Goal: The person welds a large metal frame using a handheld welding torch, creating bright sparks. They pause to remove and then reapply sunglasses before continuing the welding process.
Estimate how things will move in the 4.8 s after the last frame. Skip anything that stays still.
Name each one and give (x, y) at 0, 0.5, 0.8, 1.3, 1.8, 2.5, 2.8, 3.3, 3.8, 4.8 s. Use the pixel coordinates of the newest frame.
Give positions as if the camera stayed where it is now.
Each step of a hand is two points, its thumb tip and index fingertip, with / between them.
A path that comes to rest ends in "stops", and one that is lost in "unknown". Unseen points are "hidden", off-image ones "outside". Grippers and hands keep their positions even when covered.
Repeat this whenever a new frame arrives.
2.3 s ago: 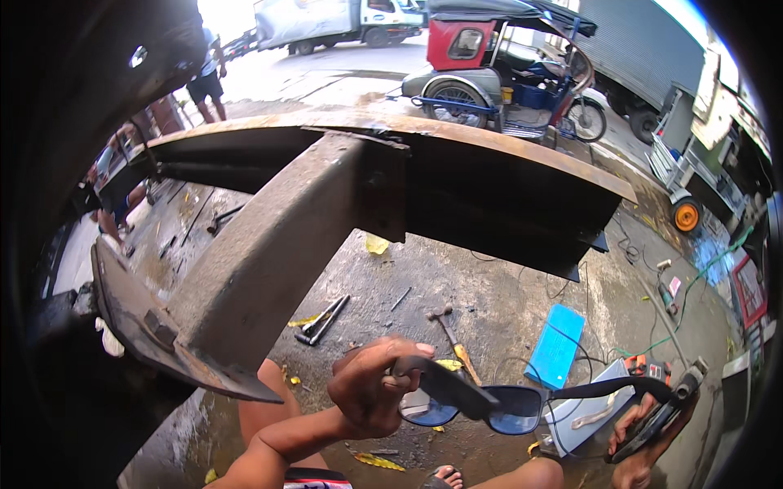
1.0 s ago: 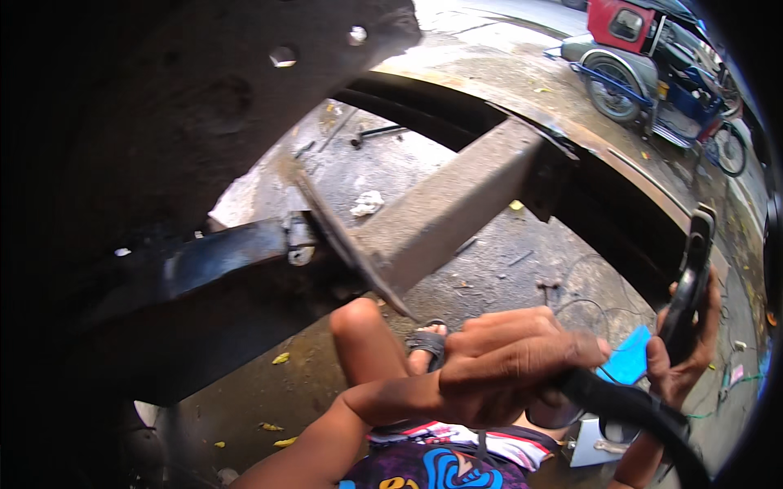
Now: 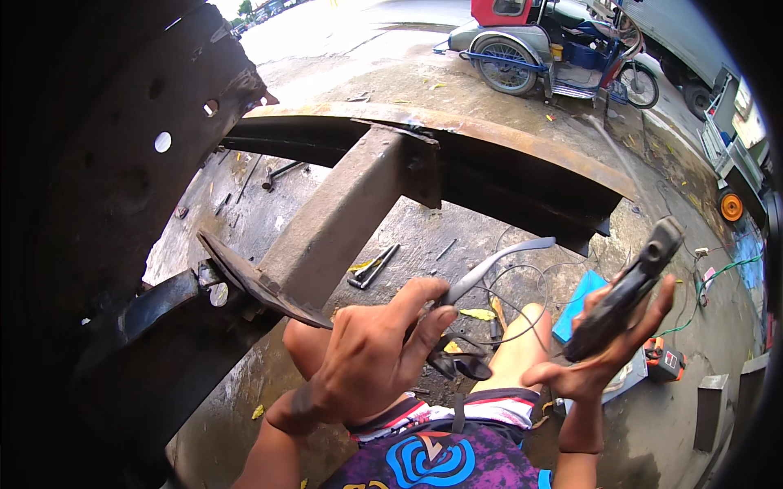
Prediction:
black sunglasses: (462, 357) (453, 365) (443, 441) hidden hidden hidden hidden hidden hidden hidden
black welding electrode holder with rod: (624, 293) (642, 296) (650, 321) (644, 305) (540, 230) (484, 189) (484, 190) (471, 199) (461, 201) (491, 204)
left hand: (447, 311)/(436, 290) (340, 361)/(350, 306) outside/(309, 449) outside (204, 488)/(140, 385) (472, 259)/(482, 215) (476, 260)/(484, 216) (467, 261)/(477, 220) (460, 261)/(473, 223) (463, 275)/(488, 240)
right hand: (524, 379)/(669, 283) (580, 339)/(701, 282) (668, 430)/(700, 282) (655, 358)/(681, 259) (503, 299)/(555, 193) (471, 251)/(496, 153) (477, 254)/(493, 155) (473, 255)/(470, 168) (470, 256)/(460, 169) (472, 269)/(501, 165)

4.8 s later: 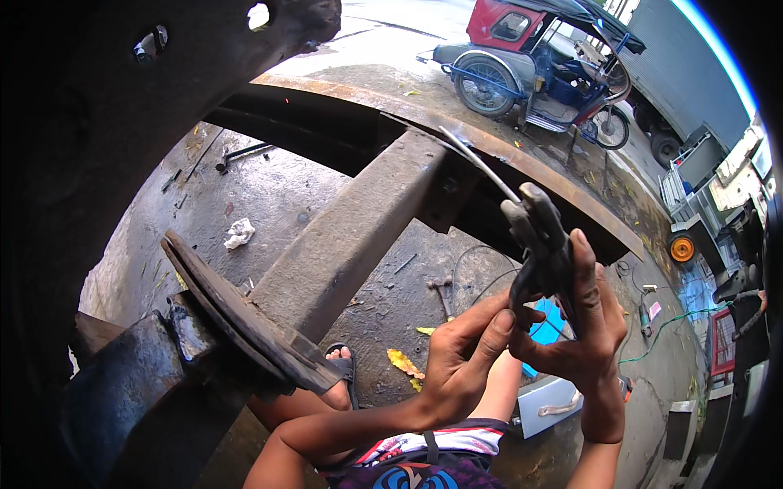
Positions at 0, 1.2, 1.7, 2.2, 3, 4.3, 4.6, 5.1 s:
black welding electrode holder with rod: (547, 254) (527, 241) (546, 249) (527, 242) (529, 240) (527, 252) (524, 245) (525, 243)
left hand: (509, 324)/(526, 286) (499, 295)/(517, 269) (510, 314)/(527, 278) (502, 297)/(521, 270) (507, 294)/(524, 267) (502, 306)/(519, 278) (502, 300)/(520, 274) (501, 295)/(521, 271)
right hand: (509, 315)/(583, 224) (506, 290)/(554, 210) (502, 305)/(576, 222) (503, 297)/(555, 215) (509, 290)/(556, 214) (503, 304)/(556, 225) (501, 303)/(552, 221) (500, 295)/(553, 217)

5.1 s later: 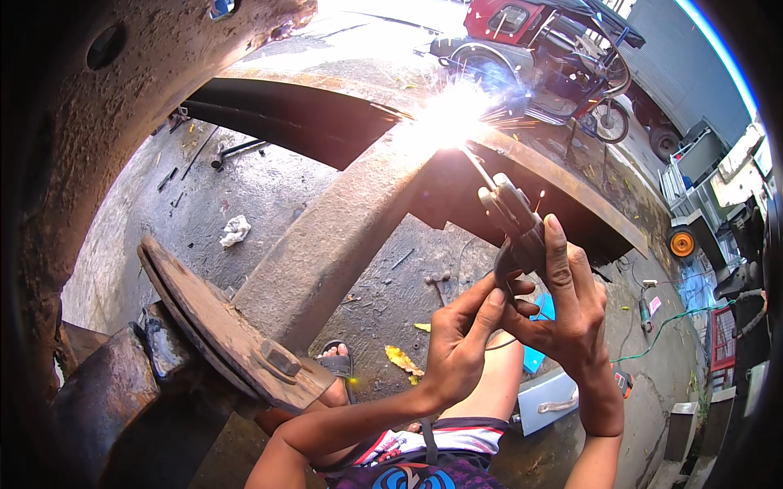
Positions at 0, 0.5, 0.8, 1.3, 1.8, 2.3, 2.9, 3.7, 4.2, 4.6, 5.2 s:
black welding electrode holder with rod: (522, 238) (521, 237) (523, 237) (523, 240) (527, 244) (525, 243) (519, 235) (540, 240) (533, 243) stops
left hand: (498, 294)/(518, 268) (498, 292)/(518, 266) (500, 294)/(521, 269) (496, 296)/(514, 268) (499, 299)/(517, 272) (497, 299)/(516, 271) (494, 298)/(516, 269) (506, 308)/(526, 278) (503, 305)/(522, 278) unknown
right hand: (497, 294)/(553, 211) (497, 293)/(552, 209) (498, 294)/(556, 212) (496, 299)/(553, 212) (500, 298)/(559, 217) (499, 297)/(557, 215) (499, 301)/(552, 207) (504, 305)/(572, 218) (501, 312)/(567, 218) (507, 298)/(563, 214) (506, 299)/(562, 214)

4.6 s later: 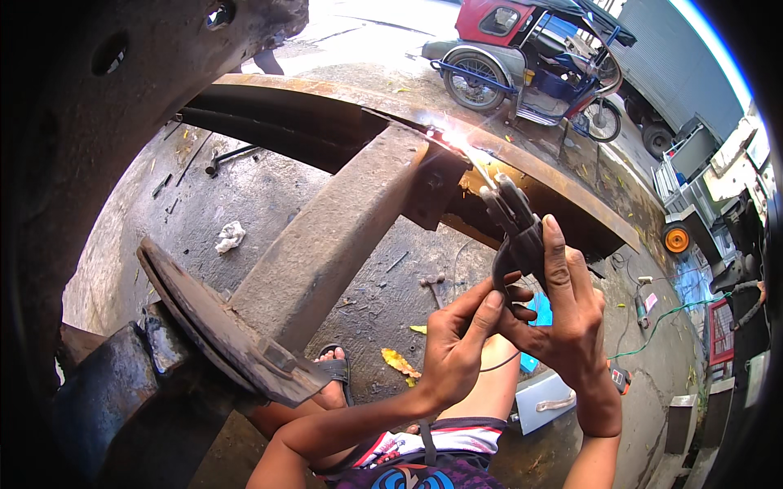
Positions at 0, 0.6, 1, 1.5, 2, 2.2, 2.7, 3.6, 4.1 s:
black welding electrode holder with rod: (521, 238) (521, 237) (536, 250) (525, 246) (521, 242) (520, 242) (525, 242) (519, 242) (516, 240)
right hand: (500, 296)/(554, 211) (500, 297)/(552, 211) (501, 303)/(571, 227) (501, 296)/(556, 221) (499, 293)/(551, 218) (498, 292)/(550, 221) (497, 297)/(555, 224) (499, 290)/(548, 220) (498, 288)/(547, 218)

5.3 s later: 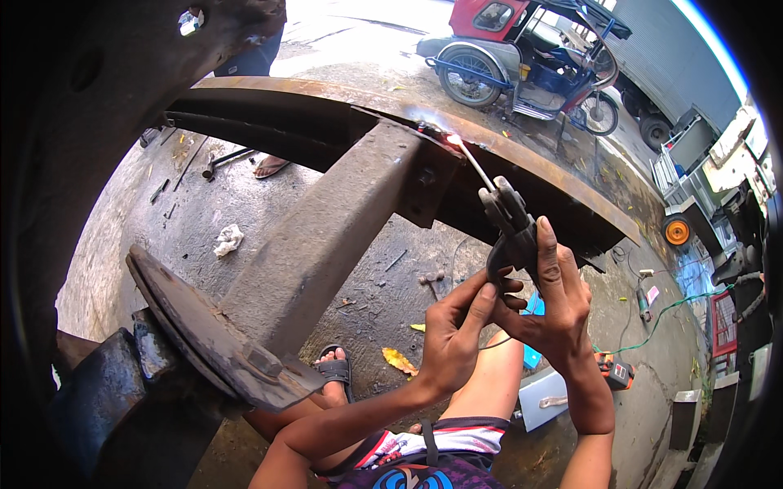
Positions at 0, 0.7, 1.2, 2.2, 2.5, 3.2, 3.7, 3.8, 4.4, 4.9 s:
black welding electrode holder with rod: (515, 237) (515, 235) (523, 240) (514, 232) (516, 236) (506, 225) (506, 224) (505, 222) (508, 215) (480, 199)
right hand: (495, 288)/(546, 214) (496, 286)/(546, 214) (492, 296)/(556, 218) (496, 286)/(541, 211) (491, 288)/(551, 214) (485, 284)/(538, 198) (488, 282)/(535, 199) (485, 282)/(533, 198) (482, 278)/(538, 189) (471, 261)/(506, 165)

